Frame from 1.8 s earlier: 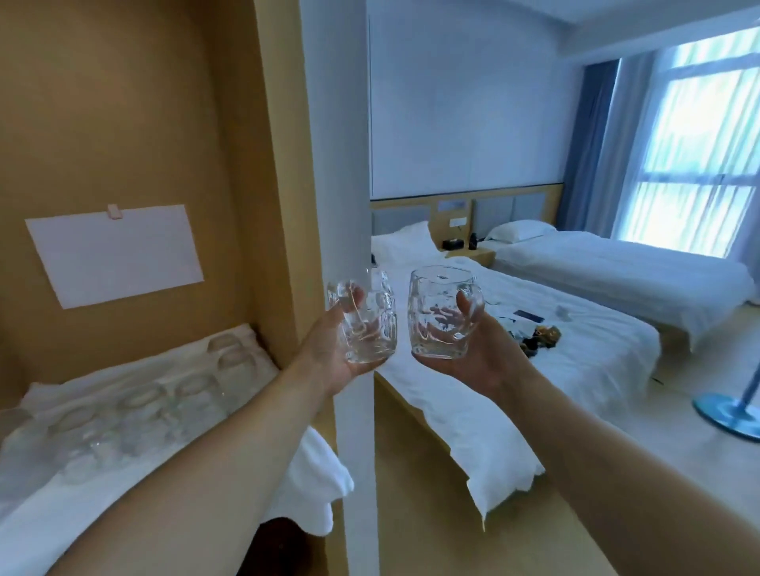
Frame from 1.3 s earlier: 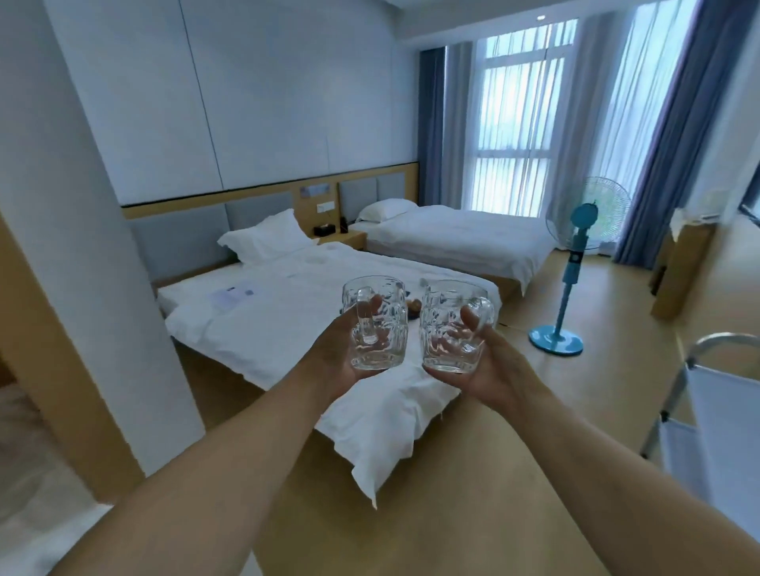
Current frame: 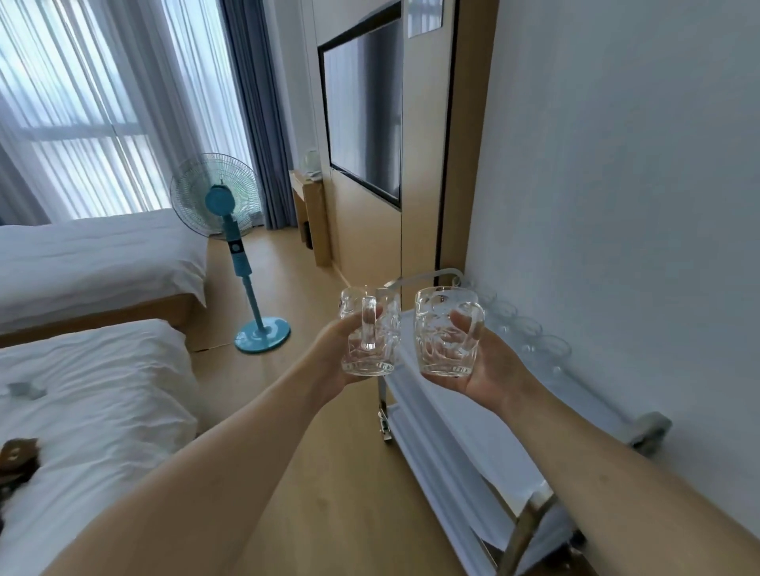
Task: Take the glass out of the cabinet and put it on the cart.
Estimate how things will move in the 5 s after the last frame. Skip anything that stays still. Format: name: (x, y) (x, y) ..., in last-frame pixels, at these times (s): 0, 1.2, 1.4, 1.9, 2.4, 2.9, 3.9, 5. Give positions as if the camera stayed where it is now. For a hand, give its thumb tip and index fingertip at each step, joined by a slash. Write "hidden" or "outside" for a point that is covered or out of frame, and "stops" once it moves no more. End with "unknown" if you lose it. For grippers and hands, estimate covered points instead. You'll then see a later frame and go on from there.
glass mug with red sticker: (369, 331) (456, 306) (466, 317) (500, 351) (512, 361) (506, 365) (513, 367) (518, 367)
clear glass mug with handle: (448, 331) (493, 326) (498, 349) (530, 382) (543, 391) (545, 402) (565, 399) (581, 375)
left hand: (390, 317)/(386, 321) (467, 299)/(465, 310) (480, 309)/(478, 325) (502, 359)/(503, 340) (510, 376)/(510, 349) (506, 384)/(502, 353) (516, 384)/(514, 348) (521, 385)/(518, 352)
right hand: (446, 319)/(434, 325) (497, 321)/(493, 322) (500, 344)/(499, 346) (519, 361)/(546, 391) (517, 392)/(558, 395) (515, 401)/(561, 402) (537, 390)/(583, 406) (559, 388)/(606, 397)

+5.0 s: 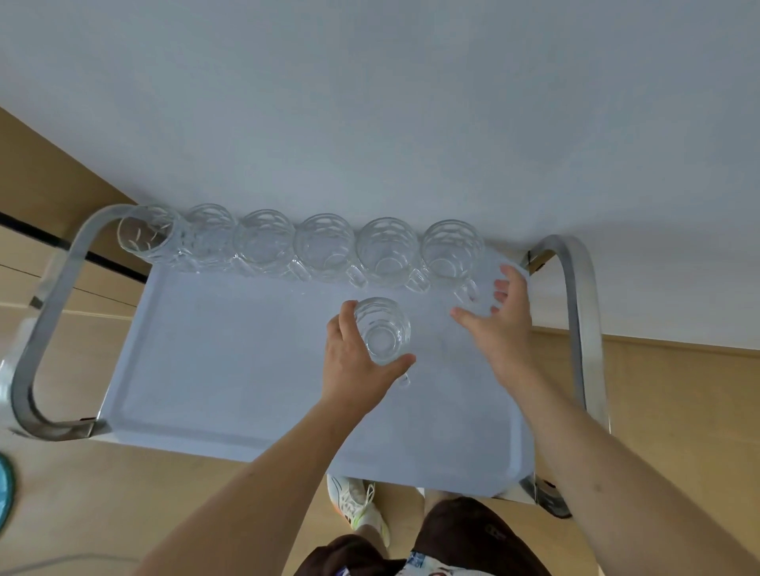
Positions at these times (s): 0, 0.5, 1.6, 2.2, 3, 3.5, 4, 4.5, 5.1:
glass mug with red sticker: (381, 330) (329, 330) (134, 284) (110, 287) hidden hidden hidden hidden hidden
left hand: (413, 361)/(359, 303) (365, 353)/(299, 305) (172, 290)/(100, 279) (147, 294)/(68, 267) unknown
right hand: (449, 310)/(499, 266) (392, 351)/(416, 305) (209, 351)/(233, 300) (198, 372)/(229, 323) outside unknown

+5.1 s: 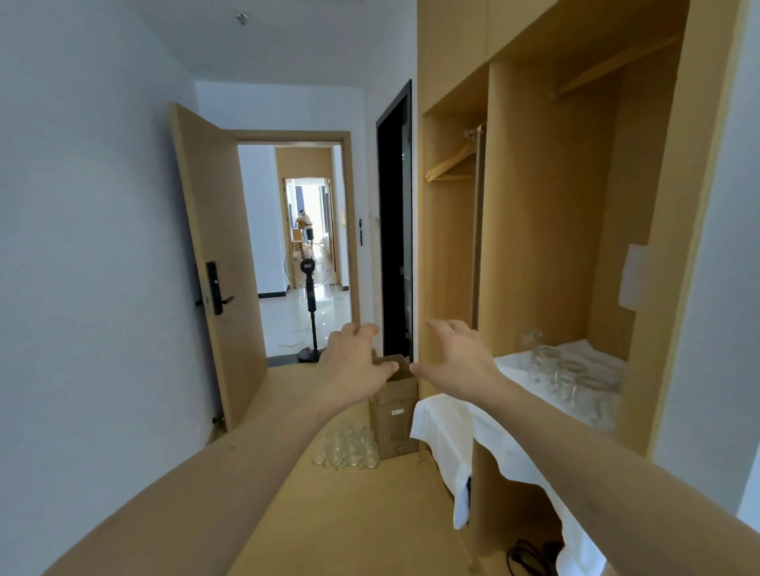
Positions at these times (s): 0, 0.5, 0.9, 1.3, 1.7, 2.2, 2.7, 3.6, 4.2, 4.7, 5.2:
tall clear glass tumbler: (531, 346) (531, 346) (531, 346) (531, 346) (531, 346) (531, 346) (531, 346) (552, 301) (551, 275) (536, 276) (524, 287)
tall clear glass tumbler: hidden (650, 387) (650, 387) (650, 387) (650, 387) hidden hidden (613, 329) (595, 293) (576, 296) (551, 326)
left hand: (395, 359)/(375, 324) (437, 335)/(428, 312) (451, 337)/(448, 319) (480, 331)/(479, 316) (529, 326)/(525, 313) (568, 338)/(572, 325) (562, 341)/(566, 332) (567, 311)/(561, 300) (557, 287)/(550, 274) (547, 292)/(545, 281) (531, 279)/(556, 292)
right hand: (410, 362)/(427, 314) (441, 357)/(463, 331) (460, 363)/(485, 344) (490, 352)/(514, 336) (534, 338)/(560, 327) (592, 353)/(621, 350) (619, 380)/(638, 376) (597, 320)/(630, 329) (583, 293)/(624, 298) (557, 298)/(594, 298) (533, 312)/(560, 320)

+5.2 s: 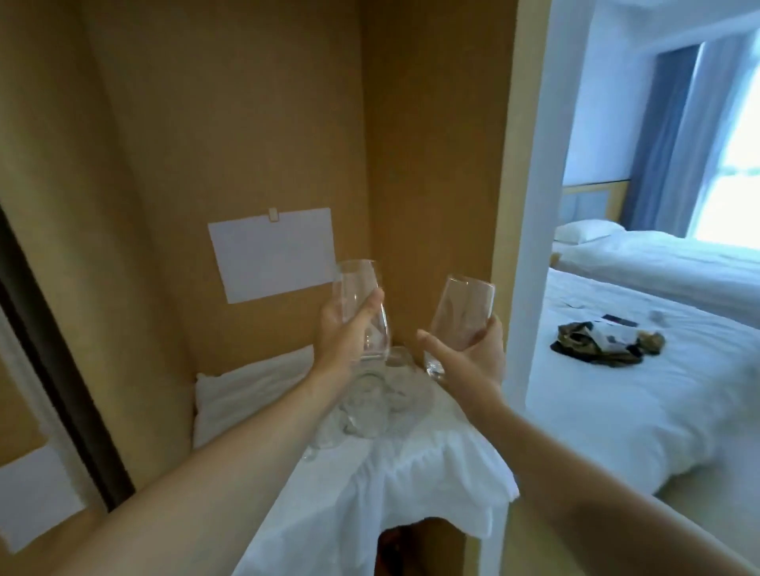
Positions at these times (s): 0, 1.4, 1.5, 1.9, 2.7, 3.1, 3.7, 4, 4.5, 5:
tall clear glass tumbler: (362, 310) outside outside outside outside outside outside outside outside outside
tall clear glass tumbler: (458, 328) outside outside outside outside outside outside outside outside outside
left hand: (385, 287)/(365, 296) outside outside outside outside outside outside outside outside outside
right hand: (420, 331)/(472, 311) outside outside outside outside outside outside outside outside outside

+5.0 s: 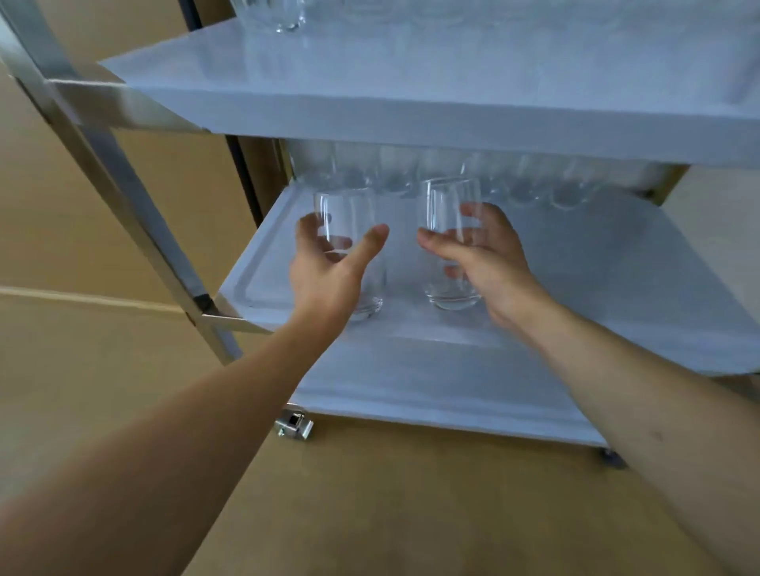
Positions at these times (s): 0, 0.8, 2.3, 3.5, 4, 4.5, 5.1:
tall clear glass tumbler: (350, 253) (559, 240) (582, 223) (336, 182) (298, 161) (303, 173) hidden
tall clear glass tumbler: (452, 243) (642, 250) (647, 172) hidden hidden hidden hidden
left hand: (383, 225)/(335, 219) (592, 251)/(531, 202) (582, 277)/(552, 194) (362, 222)/(309, 173) (326, 201)/(284, 166) (329, 232)/(277, 190) (228, 204)/(211, 107)
right hand: (415, 232)/(454, 207) (602, 258)/(667, 213) (615, 208)/(629, 218) (439, 236)/(451, 202) (416, 231)/(426, 201) (397, 251)/(406, 217) (340, 169)/(398, 132)

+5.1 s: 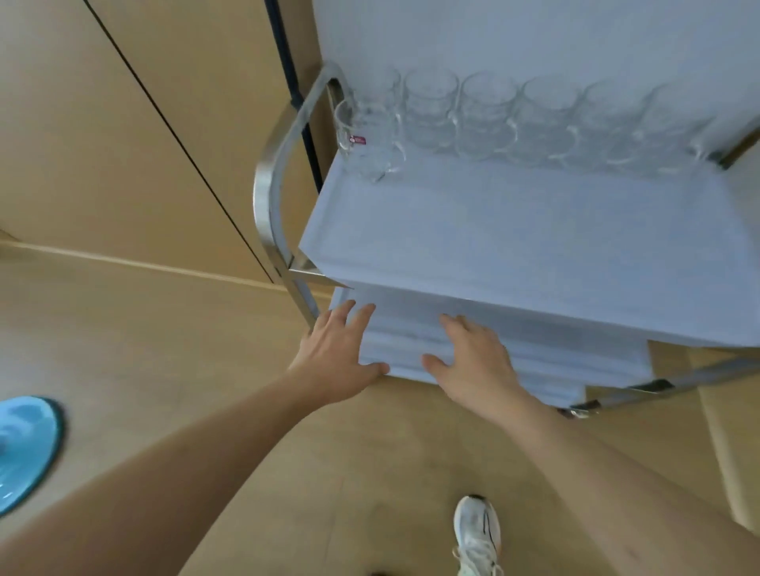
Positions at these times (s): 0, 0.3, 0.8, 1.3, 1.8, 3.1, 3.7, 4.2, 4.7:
left hand: (389, 360)/(368, 297) (438, 270)/(412, 160) unknown
right hand: (424, 349)/(443, 310) (529, 243)/(573, 164) unknown

